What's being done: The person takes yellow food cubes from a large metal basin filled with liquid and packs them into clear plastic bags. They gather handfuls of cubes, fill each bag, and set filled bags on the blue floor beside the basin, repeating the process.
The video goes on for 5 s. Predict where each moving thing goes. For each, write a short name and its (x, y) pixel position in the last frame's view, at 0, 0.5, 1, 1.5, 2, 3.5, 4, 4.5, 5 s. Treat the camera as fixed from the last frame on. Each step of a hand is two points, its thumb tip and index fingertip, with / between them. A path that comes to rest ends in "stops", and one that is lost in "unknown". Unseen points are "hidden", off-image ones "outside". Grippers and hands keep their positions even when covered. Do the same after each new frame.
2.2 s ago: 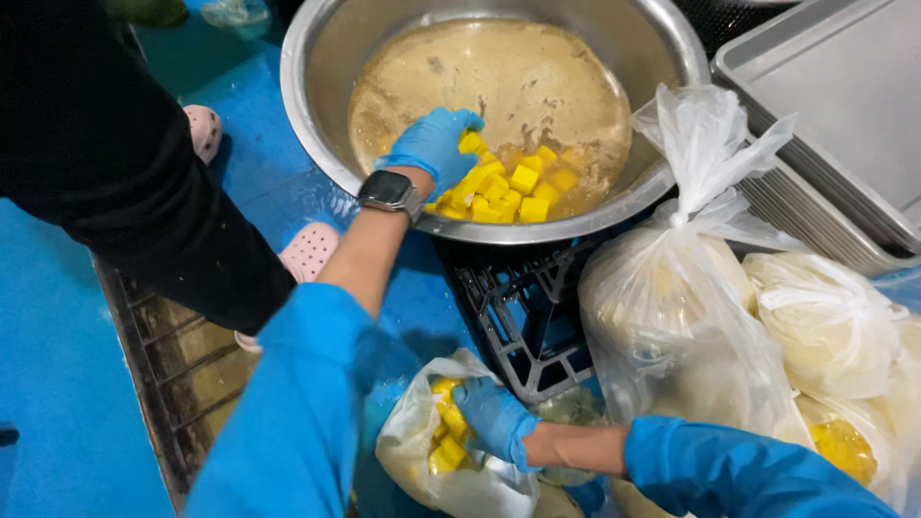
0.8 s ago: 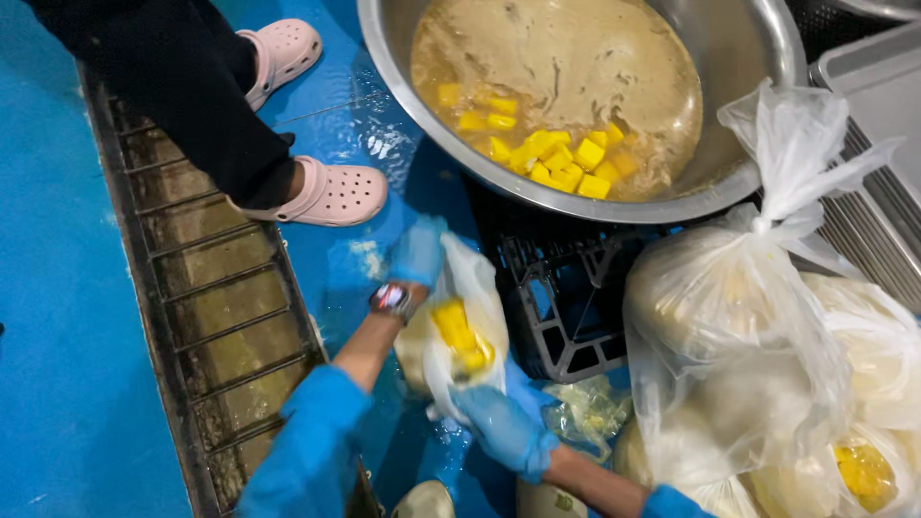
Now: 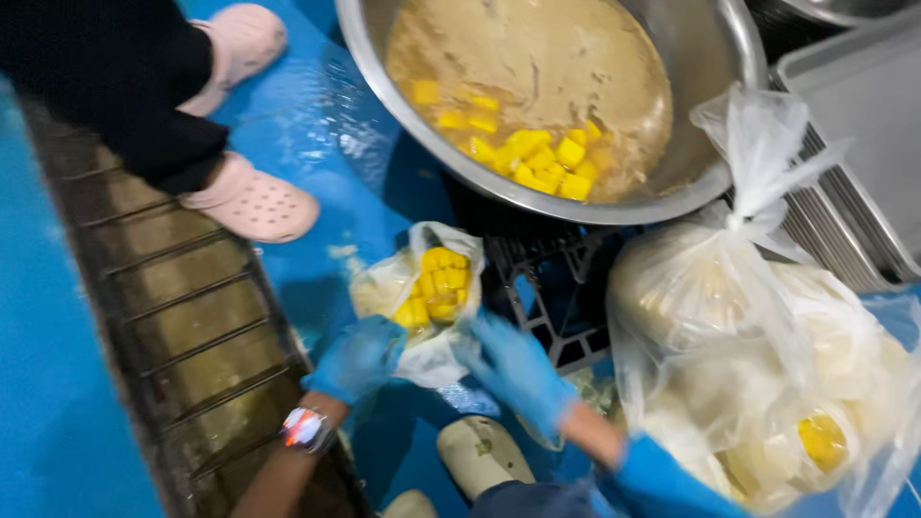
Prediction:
white plastic bag with green contents: (422, 305) (428, 308) (424, 309) (423, 314) (420, 352) (422, 370) (422, 376) (427, 362) (427, 362)
crumpled empty clear wrapper: (593, 391) (540, 425) (554, 268) (539, 279) stops
clear packet of yellow cubes: (426, 299) (418, 312) (414, 308) (410, 305) (409, 350) (422, 358) (423, 368) (409, 373) (394, 393)
clear packet of yellow cubes: (446, 269) (411, 319) stops
left hand: (401, 345)/(395, 343) (374, 279)/(370, 276) (430, 336)/(431, 314) (403, 334)/(401, 289) (437, 344)/(451, 312) (401, 347)/(394, 339) (388, 342)/(383, 334) (371, 353)/(389, 332) (344, 388)/(378, 372)
right hand: (466, 353)/(469, 329) (541, 443)/(546, 422) (546, 299)/(574, 245) (435, 293)/(433, 271) (432, 339)/(441, 325) (466, 389)/(451, 381) (497, 432)/(499, 422) (455, 418)/(456, 410) (372, 317)/(342, 343)

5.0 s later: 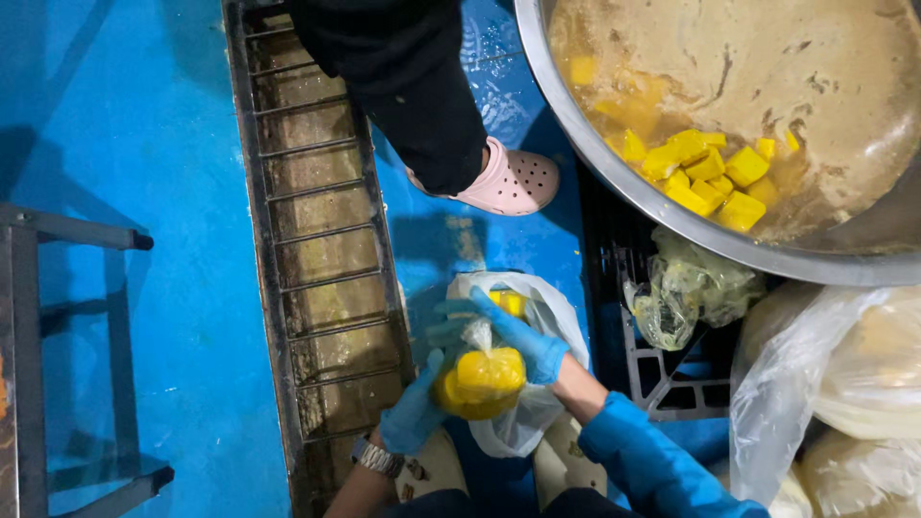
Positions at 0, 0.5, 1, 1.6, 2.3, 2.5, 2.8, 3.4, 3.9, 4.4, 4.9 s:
clear packet of yellow cubes: (482, 378) (458, 358) (435, 337) (431, 345) (704, 53) (679, 98) (698, 71) (774, 73) (745, 55) (684, 293) (706, 287)
clear packet of yellow cubes: (507, 304) (507, 304) (507, 304) (507, 304) (507, 304) (507, 304) (507, 304) (507, 304) (507, 304) (507, 304) (496, 331)
left hand: (436, 356)/(470, 348) (416, 353)/(433, 346) (409, 323)/(430, 303) (424, 333)/(427, 314) (731, 16)/(738, 3) (658, 67)/(649, 36) (639, 49)/(634, 44) (702, 116)/(709, 103) (709, 55)/(706, 43) (562, 309)/(550, 298) (494, 332)/(510, 298)
right hand: (478, 299)/(444, 315) (508, 288)/(444, 302) (452, 324)/(439, 299) (429, 353)/(436, 307) outside (714, 62)/(700, 21) outside/(747, 14) outside (726, 81)/(753, 25) (699, 294)/(694, 289) (517, 394)/(521, 384)

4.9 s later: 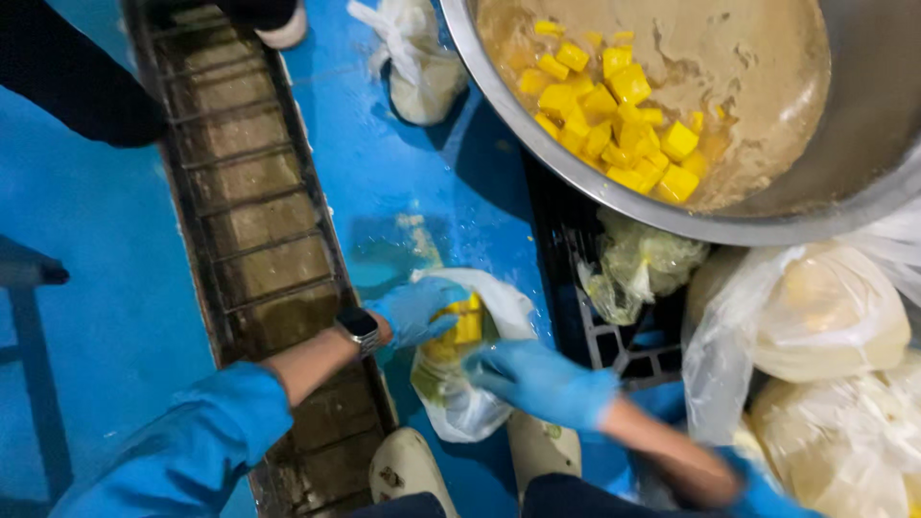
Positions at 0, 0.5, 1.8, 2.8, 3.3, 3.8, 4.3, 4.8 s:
clear packet of yellow cubes: (458, 325) (448, 350) (446, 356) (467, 357) (473, 368) (471, 358) (477, 356) (466, 370)
left hand: (454, 327)/(467, 291) (440, 366)/(458, 324) (436, 380)/(437, 368) (461, 380)/(459, 370) (454, 365)/(474, 355) (472, 387)/(484, 376) (454, 370)/(456, 367) (402, 344)/(409, 342)
right hand: (481, 386)/(485, 376) (458, 369)/(458, 342) (461, 389)/(457, 370) (479, 376)/(480, 366) (488, 371)/(493, 345) (485, 393)/(486, 373) (489, 390)/(504, 384) (504, 410)/(522, 407)

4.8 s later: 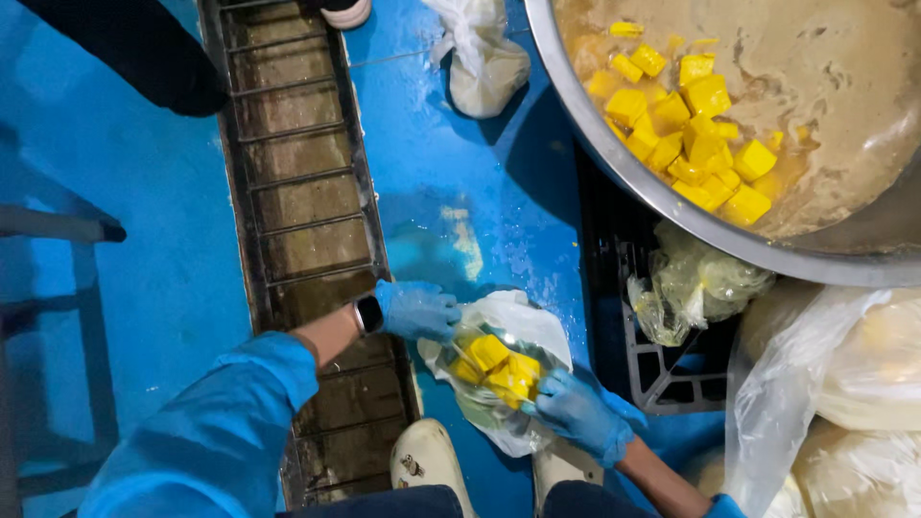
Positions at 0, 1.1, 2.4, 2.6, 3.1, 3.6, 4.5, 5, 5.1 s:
clear packet of yellow cubes: (499, 371) (508, 379) (503, 383) (496, 378) (500, 355) (749, 34) outside (704, 263) (713, 282)
left hand: (433, 335)/(441, 334) (483, 341)/(495, 330) (483, 347)/(477, 342) (476, 345)/(498, 339) (494, 349)/(503, 327) outside outside (455, 335)/(465, 319) (447, 350)/(454, 325)
right hand: (530, 413)/(548, 413) (522, 359)/(517, 337) (517, 353)/(494, 348) (511, 353)/(494, 345) (514, 341)/(514, 318) outside (758, 14)/outside (679, 312)/(656, 265) (645, 353)/(634, 308)

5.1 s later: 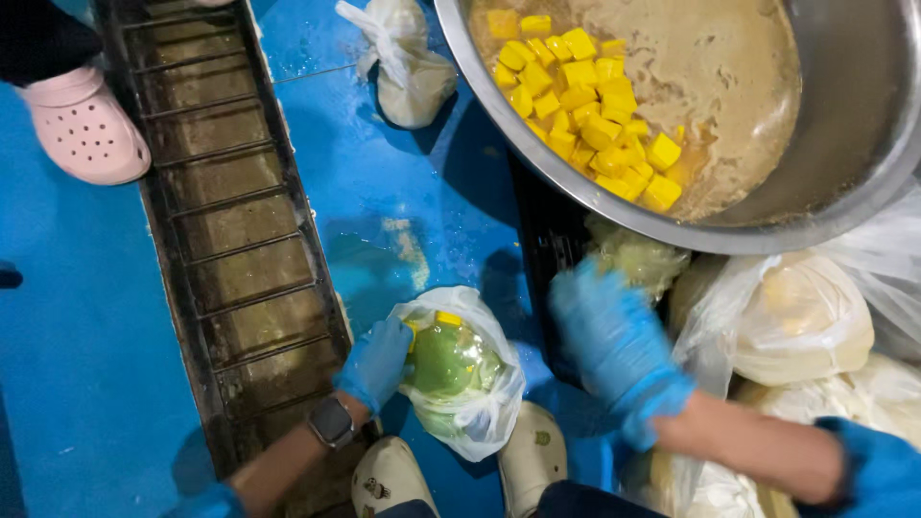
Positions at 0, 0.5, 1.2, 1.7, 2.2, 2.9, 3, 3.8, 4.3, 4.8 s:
white plastic bag with green contents: (455, 371) (450, 363) (454, 353) (445, 276) (457, 254) (455, 199) stops
single yellow cube: (410, 335) (377, 328) hidden hidden hidden hidden hidden hidden hidden hidden
thin yellow food piece: (448, 319) (509, 245) (619, 113) hidden hidden hidden hidden hidden hidden hidden
white plastic bag of cube packets: (794, 317) (794, 317) (794, 317) (794, 317) (746, 344) (748, 406) (734, 416) (483, 368) (441, 296) (439, 288)
left hand: (402, 364)/(407, 339) (393, 337)/(375, 313) (471, 378)/(458, 320) (430, 234)/(424, 201) (443, 305)/(448, 262) (558, 367)/(560, 341) (559, 370)/(561, 340) (413, 322)/(433, 324) (405, 285)/(415, 241) (397, 277)/(405, 268)
right hand: (586, 341)/(573, 301) (430, 311)/(423, 302) (596, 137)/(616, 98) (803, 324)/(831, 291) (812, 330)/(818, 313) (731, 379)/(747, 367) (717, 407)/(732, 405) (503, 342)/(518, 349) (445, 250)/(451, 229) (397, 333)/(404, 316)

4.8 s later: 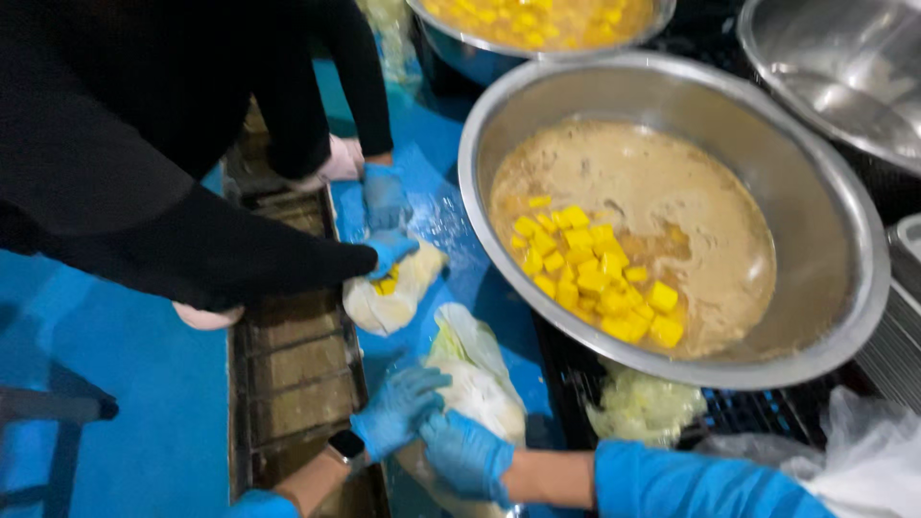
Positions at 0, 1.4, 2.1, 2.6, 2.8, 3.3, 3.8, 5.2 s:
white plastic bag of cube packets: (472, 424) (526, 444) (494, 438) (494, 427) (494, 438) (497, 447) stops
clear packet of yellow cubes: hidden hidden (460, 412) (471, 390) (474, 394) (471, 402) (489, 405) (357, 463)
left hand: (435, 414)/(441, 405) (492, 475)/(499, 430) (407, 407)/(424, 395) (436, 388)/(438, 378) (440, 393)/(436, 388) (466, 417)/(471, 380) (480, 438)/(475, 415) (359, 430)/(372, 402)
right hand: (432, 472)/(440, 453) (504, 468)/(499, 452) (562, 495)/(574, 481) (565, 480)/(569, 472) (494, 420)/(481, 388) (484, 421)/(490, 416) (506, 438)/(509, 429) (377, 457)/(357, 449)

